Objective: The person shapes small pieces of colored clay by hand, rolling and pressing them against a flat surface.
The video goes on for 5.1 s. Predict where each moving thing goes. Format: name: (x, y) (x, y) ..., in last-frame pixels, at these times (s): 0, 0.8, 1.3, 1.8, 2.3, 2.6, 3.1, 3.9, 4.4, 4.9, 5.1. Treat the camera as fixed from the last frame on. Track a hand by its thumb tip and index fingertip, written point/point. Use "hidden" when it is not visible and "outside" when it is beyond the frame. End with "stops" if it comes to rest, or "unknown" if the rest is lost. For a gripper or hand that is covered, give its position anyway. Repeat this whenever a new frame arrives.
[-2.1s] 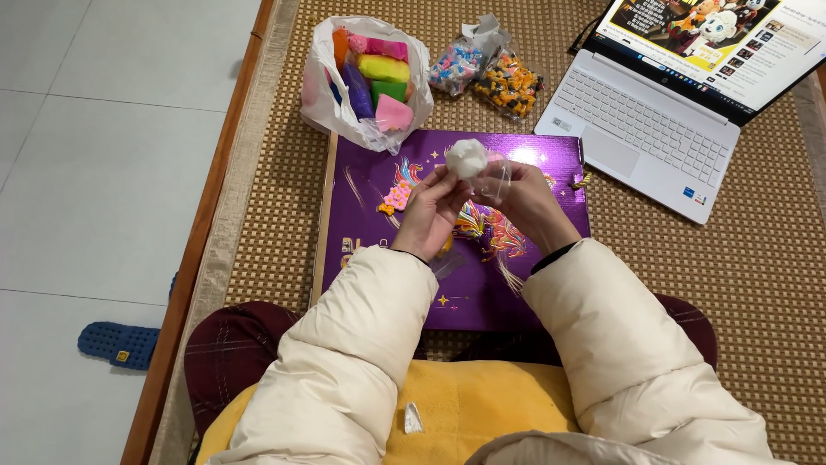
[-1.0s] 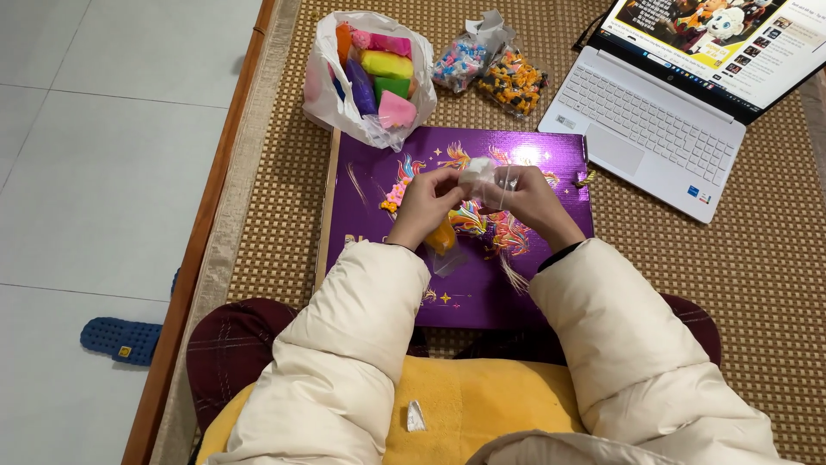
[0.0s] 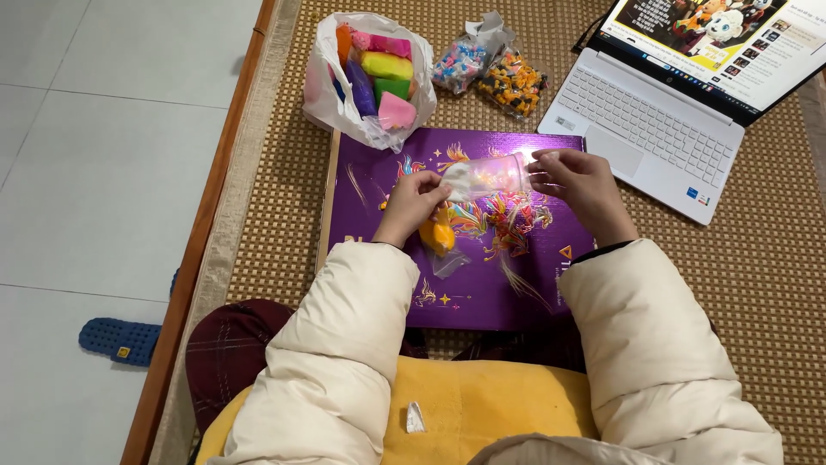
clear plastic bag of white clay: (480, 177) (479, 174) (477, 172) (478, 183) (480, 189) (478, 186) (479, 195) (473, 179) (451, 181) stops
left hand: (448, 189)/(448, 189) (443, 189)/(449, 170) (441, 184)/(447, 167) (446, 187)/(456, 170) (462, 187)/(463, 189) (460, 190)/(461, 187) (465, 193)/(469, 192) (446, 177)/(450, 181) (422, 183)/(419, 178) (451, 138)/(462, 137) (413, 140)/(445, 137)
right hand: (544, 157)/(537, 156) (526, 158)/(521, 154) (524, 163)/(520, 158) (494, 199)/(486, 189) (478, 195)/(481, 187) (471, 197)/(478, 179) (476, 195)/(476, 179) (511, 162)/(503, 163) (526, 168)/(508, 155) (482, 193)/(478, 139) (441, 202)/(448, 145)

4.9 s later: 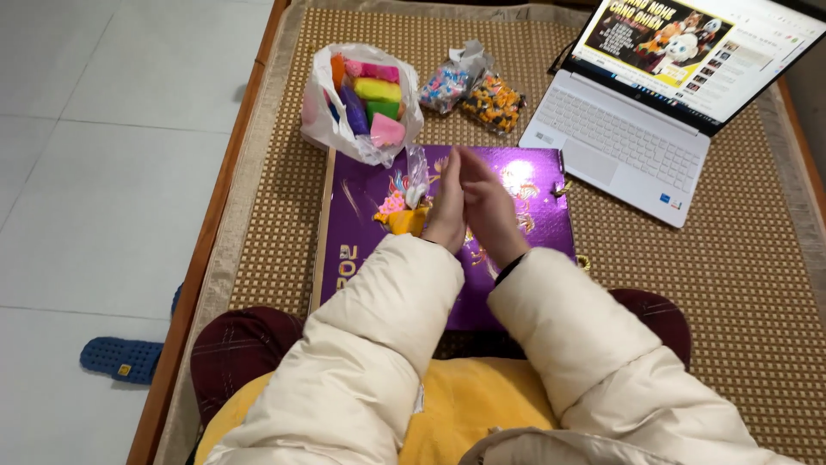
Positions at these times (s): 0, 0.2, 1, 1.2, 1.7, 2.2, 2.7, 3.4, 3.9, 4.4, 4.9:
left hand: (436, 148)/(446, 148) (401, 151)/(431, 148) (423, 159)/(455, 145) (421, 146)/(460, 135) (451, 146)/(486, 137) (398, 144)/(453, 134) (405, 155)/(465, 140) (448, 161)/(484, 151) (399, 243)/(408, 147) (357, 177)/(416, 135) (436, 173)/(468, 134)
right hand: (465, 196)/(460, 148) (427, 203)/(432, 153) (422, 206)/(427, 142) (452, 174)/(472, 128) (447, 166)/(483, 101) (404, 234)/(418, 141) (409, 222)/(406, 154) (458, 107)/(458, 105) (429, 199)/(447, 117) (415, 198)/(434, 132) (418, 188)/(437, 121)

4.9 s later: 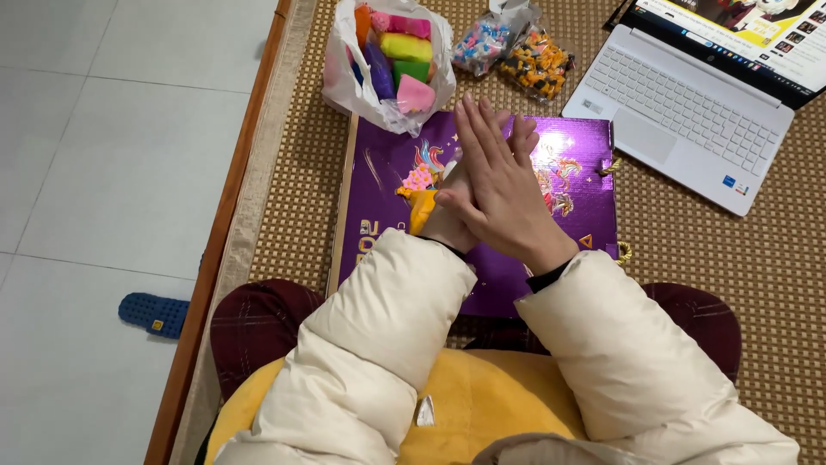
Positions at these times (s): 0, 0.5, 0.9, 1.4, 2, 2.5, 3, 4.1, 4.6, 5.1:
small piece of white clay: hidden hidden hidden hidden hidden hidden (499, 204) hidden hidden (574, 180)
left hand: (459, 162)/(498, 114) (452, 124)/(497, 106) (422, 215)/(432, 131) (470, 152)/(503, 127) (468, 161)/(492, 126) (436, 138)/(496, 129) (470, 137)/(526, 122) (464, 142)/(537, 132) (452, 133)/(530, 145) (586, 213)/(581, 154)
right hand: (439, 181)/(462, 102) (424, 194)/(437, 115) (450, 188)/(464, 114) (442, 192)/(463, 117) (446, 197)/(448, 125) (427, 234)/(431, 149) (497, 158)/(488, 80) (446, 224)/(475, 110) (555, 155)/(508, 80) (637, 112)/(566, 78)

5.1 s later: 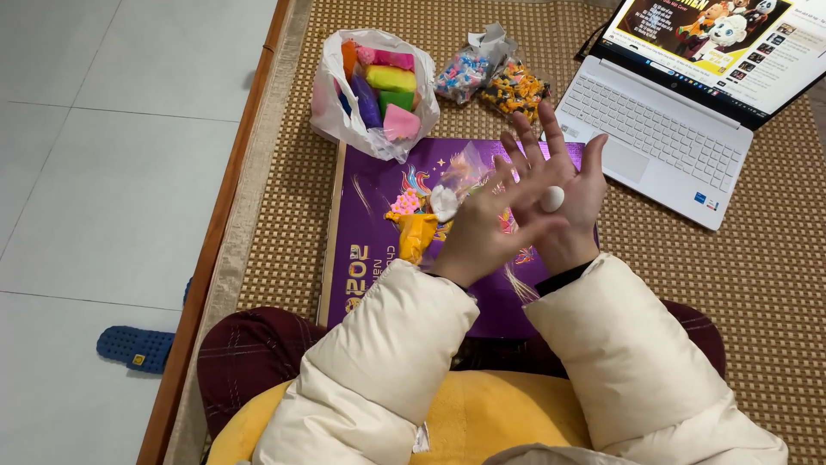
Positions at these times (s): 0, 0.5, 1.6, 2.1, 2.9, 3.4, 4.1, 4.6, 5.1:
small piece of white clay: (552, 199) (493, 171) (483, 169) (487, 184) (497, 240) stops
left hand: (564, 230)/(558, 175) (482, 170)/(488, 160) (496, 181)/(486, 166) (488, 189)/(485, 189) (461, 207)/(467, 204) (453, 192)/(459, 188) (446, 193)/(455, 186) (446, 192)/(456, 184) (448, 187)/(459, 184)
right hand: (607, 137)/(542, 105) (567, 134)/(502, 126) (486, 159)/(478, 155) (494, 178)/(492, 185) (508, 191)/(515, 188) (470, 198)/(481, 178) (469, 195)/(482, 169) (469, 202)/(475, 173) (535, 166)/(517, 161)

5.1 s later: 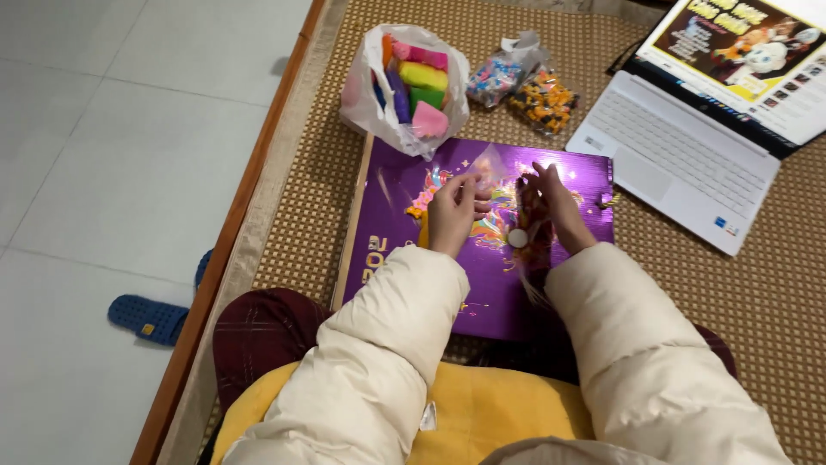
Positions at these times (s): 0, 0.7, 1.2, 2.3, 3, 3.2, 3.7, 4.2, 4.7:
small piece of white clay: (518, 238) (517, 242) (517, 239) (515, 231) (510, 200) (505, 189) (499, 194) (500, 199) (502, 192)
left hand: (470, 180)/(481, 178) (482, 195)/(491, 196) (498, 226)/(507, 217) (514, 239)/(510, 209) (502, 194)/(493, 192) (493, 187)/(484, 186) (497, 188)/(490, 189) stops
right hand: (558, 167)/(537, 161) (523, 233)/(515, 230) (530, 236)/(520, 232) (517, 228)/(515, 219) (505, 187)/(502, 185) (506, 191)/(505, 184) (499, 200)/(508, 181) (497, 202)/(512, 192) (501, 199)/(515, 189)

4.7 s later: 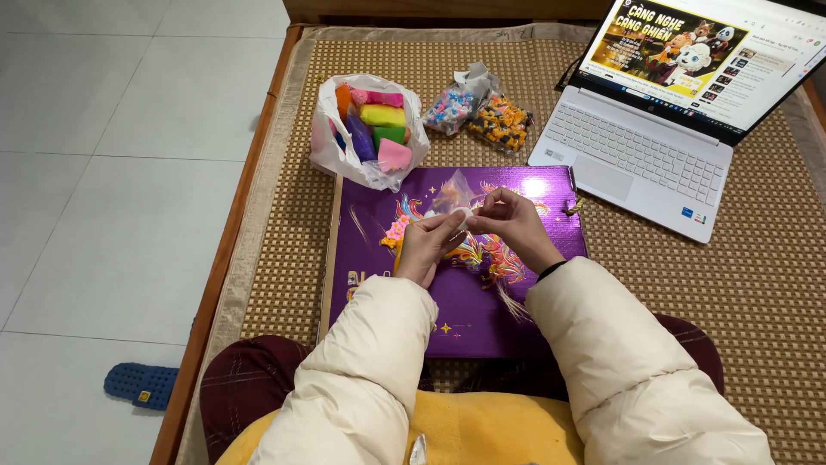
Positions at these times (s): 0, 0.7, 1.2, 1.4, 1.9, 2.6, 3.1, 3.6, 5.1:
left hand: (465, 215)/(463, 217) (480, 229)/(473, 224) (484, 241)/(477, 230) (485, 233)/(479, 234) (484, 232)/(478, 228) (470, 219)/(465, 218) stops
right hand: (473, 222)/(485, 210) (470, 213)/(469, 214) (469, 219)/(467, 219) (470, 215)/(467, 221) (472, 215)/(468, 218) (476, 212)/(473, 211) (470, 225)/(469, 220) (465, 236)/(464, 228) (471, 217)/(471, 221)

